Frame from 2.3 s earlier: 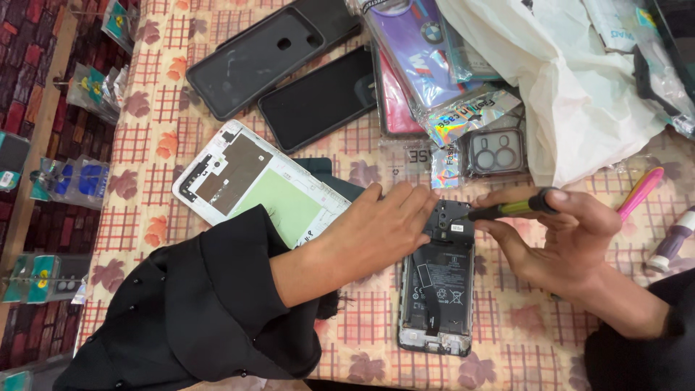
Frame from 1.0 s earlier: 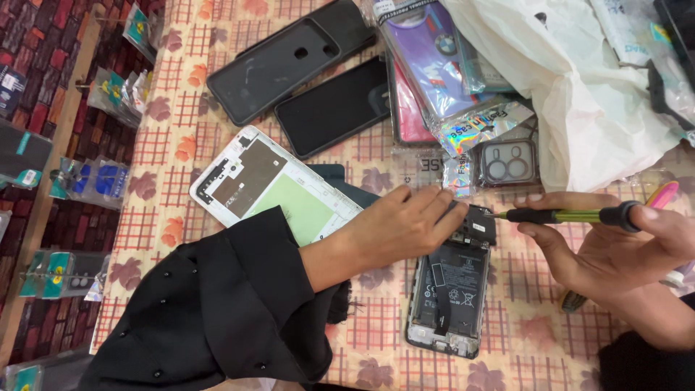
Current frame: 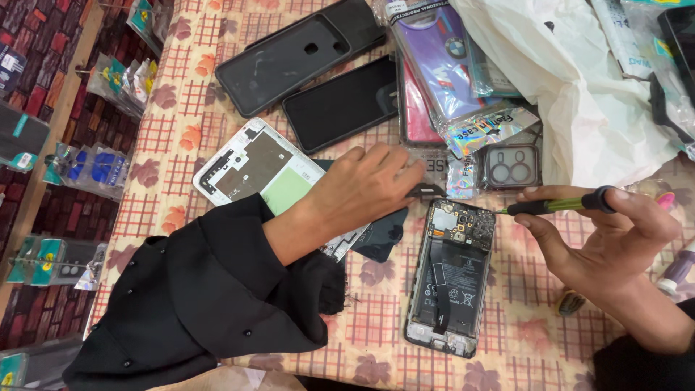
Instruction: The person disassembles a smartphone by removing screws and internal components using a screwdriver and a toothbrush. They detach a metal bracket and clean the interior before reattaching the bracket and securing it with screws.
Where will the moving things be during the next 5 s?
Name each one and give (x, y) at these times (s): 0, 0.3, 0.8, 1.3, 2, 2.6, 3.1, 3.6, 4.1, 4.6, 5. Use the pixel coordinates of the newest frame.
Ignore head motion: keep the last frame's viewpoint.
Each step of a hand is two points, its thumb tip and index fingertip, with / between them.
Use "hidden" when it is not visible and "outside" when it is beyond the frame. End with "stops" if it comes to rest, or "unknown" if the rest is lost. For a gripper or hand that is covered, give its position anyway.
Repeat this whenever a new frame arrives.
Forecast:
green and black screwdriver: (552, 205) (550, 208) (505, 175) (484, 248) (473, 258) (469, 247) (466, 239) (466, 250) (477, 244) (473, 242) (482, 253)
black motherboard cover bracket: (427, 191) (432, 193) (397, 256) (397, 266) stops
left hand: (410, 202)/(416, 165) (411, 193)/(426, 183) (389, 261)/(402, 259) (387, 271)/(404, 269) (382, 269)/(403, 268) (386, 267)/(403, 268) (392, 273)/(404, 264) (385, 262)/(395, 263) (387, 271)/(395, 267) (388, 265)/(399, 267) (382, 261)/(400, 265)
right hand: (525, 215)/(610, 198) (524, 219)/(602, 198) (482, 199)/(561, 135) (527, 233)/(469, 246) (511, 280)/(441, 260) (447, 277)/(507, 210) (442, 265)/(500, 200) (433, 278)/(515, 220) (492, 271)/(457, 251) (518, 240)/(460, 245) (505, 242)/(439, 265)

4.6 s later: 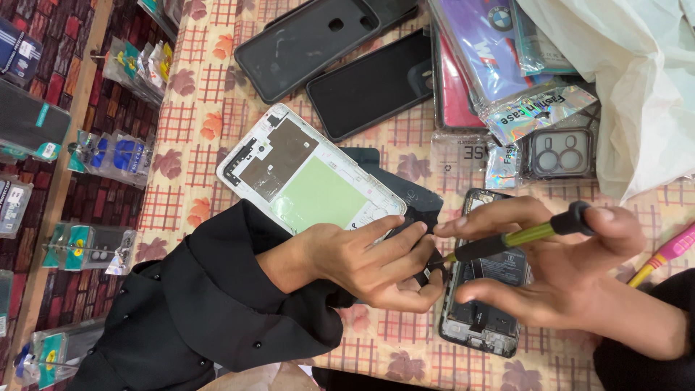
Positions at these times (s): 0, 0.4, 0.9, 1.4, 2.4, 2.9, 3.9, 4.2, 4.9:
green and black screwdriver: (513, 239) (523, 251) (527, 250) (508, 262) (530, 238) (578, 212) (568, 188) (576, 192) (574, 194)
black motherboard cover bracket: (428, 266) (427, 264) (427, 264) (430, 262) (429, 260) (408, 225) (416, 230) (413, 236) (410, 237)
left hand: (420, 264)/(433, 267) (414, 259)/(433, 264) (417, 262)/(435, 266) (425, 274)/(430, 261) (423, 257)/(432, 261) (396, 228)/(413, 203) (414, 239)/(428, 209) (402, 245)/(419, 227) (399, 242)/(423, 228)
right hand: (567, 239)/(497, 241) (552, 241)/(472, 261) (577, 250)/(489, 272) (484, 287)/(537, 248) (578, 241)/(478, 244) (499, 229)/(640, 198) (512, 221)/(677, 161) (501, 221)/(538, 160) (507, 219)/(559, 153)

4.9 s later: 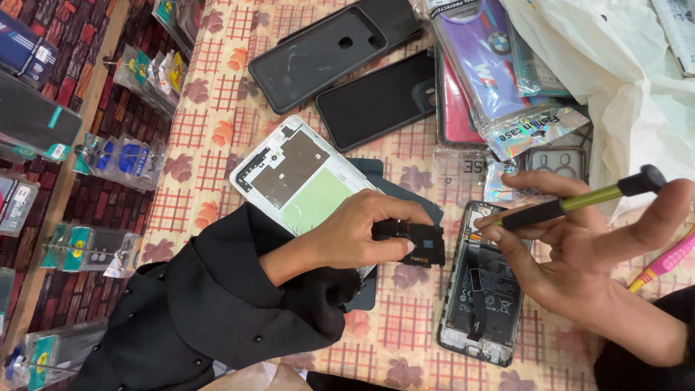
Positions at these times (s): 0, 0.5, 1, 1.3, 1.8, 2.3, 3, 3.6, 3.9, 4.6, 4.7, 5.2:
green and black screwdriver: (567, 205) (575, 203) (543, 210) (503, 258) (461, 291) (450, 286) (449, 277) (455, 292) (455, 277) (534, 232) (526, 245) (523, 266)
black motherboard cover bracket: (415, 243) (414, 255) (427, 273) (440, 291) (435, 283) (429, 292) (430, 288) (438, 272) (440, 280) (444, 298) stops
left hand: (404, 247)/(426, 235) (405, 260)/(423, 246) (428, 270)/(442, 277) (420, 292)/(431, 300) (427, 291)/(438, 298) (428, 288)/(425, 288) (417, 268)/(427, 287) (430, 289)/(443, 291) (426, 265)/(431, 276) (424, 286)/(424, 299) (425, 288)/(427, 297) (424, 298)/(428, 301)
right hand: (505, 228)/(554, 167) (510, 223)/(643, 184) (493, 245)/(639, 194) (527, 276)/(515, 216) (456, 308)/(447, 285) (449, 307)/(441, 281) (444, 301)/(436, 269) (459, 296)/(456, 270) (462, 283)/(459, 261) (516, 250)/(595, 171) (508, 273)/(610, 192) (596, 238)/(508, 283)

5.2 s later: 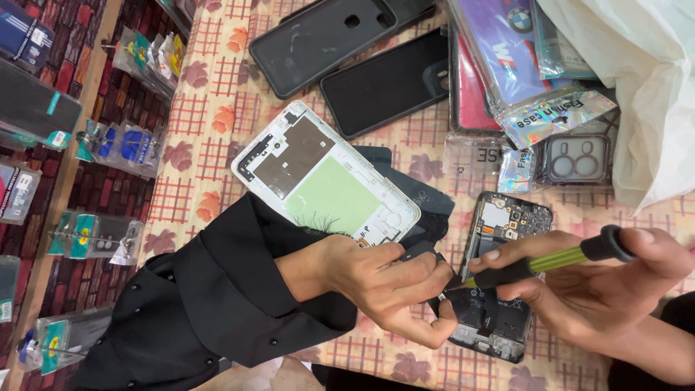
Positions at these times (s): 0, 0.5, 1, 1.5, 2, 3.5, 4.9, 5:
green and black screwdriver: (536, 265) (532, 280) (543, 279) (577, 264) (592, 232) (504, 318) (644, 205) (632, 210)
black motherboard cover bracket: (450, 295) (449, 298) (447, 297) (425, 269) (426, 251) (429, 250) (440, 162) (437, 158)
left hand: (429, 298)/(434, 301) (431, 299)/(430, 301) (430, 287)/(430, 301) (433, 275)/(429, 279) (414, 273)/(433, 246) (419, 267)/(425, 245) (419, 165)/(442, 134) (409, 162)/(433, 133)
right hand: (619, 238)/(519, 282) (523, 303)/(524, 265) (524, 299)/(512, 270) (532, 278)/(591, 259) (547, 252)/(640, 221) (537, 354)/(465, 288) (607, 203)/(599, 203) (595, 210)/(600, 211)

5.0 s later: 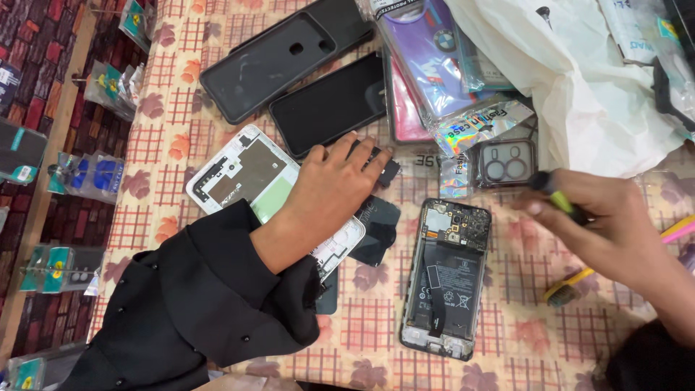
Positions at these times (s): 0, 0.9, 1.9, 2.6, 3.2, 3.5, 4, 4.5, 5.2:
green and black screwdriver: (565, 204) (511, 267) (541, 282) (530, 273) (509, 215) (486, 207) (476, 210) (470, 193) (499, 219)
black motherboard cover bracket: (384, 172) (351, 167) stops
phone motherboard: (456, 225) (456, 225) (456, 225) (456, 225) (456, 225) (456, 225) (449, 221) (445, 221) (567, 216)
left hand: (360, 177)/(379, 148) (414, 274)/(434, 205) (414, 277)/(435, 204) (415, 278)/(436, 207) (423, 282)/(432, 253) (419, 301)/(437, 253) (426, 307)/(434, 265) (425, 305)/(422, 268) (419, 297)/(420, 268)
right hand: (533, 207)/(539, 208) (546, 292)/(538, 289) (572, 318)/(566, 301) (532, 294)/(560, 293) (510, 247)/(510, 240) (493, 243)/(486, 224) (470, 247)/(474, 227) (460, 226)/(468, 211) (547, 226)/(540, 200)

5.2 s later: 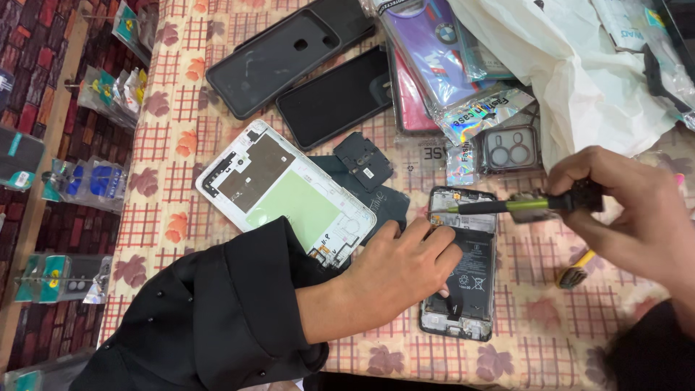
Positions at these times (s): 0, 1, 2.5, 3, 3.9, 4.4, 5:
green and black screwdriver: (513, 205) (598, 188) stops
pink and yellow toothbrush: (603, 241) (603, 241) (550, 203) (565, 222) (578, 222) (573, 220) (561, 204)
left hand: (436, 285)/(437, 257) (441, 291)/(440, 253) (428, 274)/(439, 251) (428, 270)/(440, 249) stops
right hand: (559, 210)/(553, 184) (658, 184)/(638, 175) (566, 223)/(545, 199) (580, 227)/(566, 217) (594, 224)/(575, 211) (585, 222)/(571, 215) (578, 224)/(564, 214)

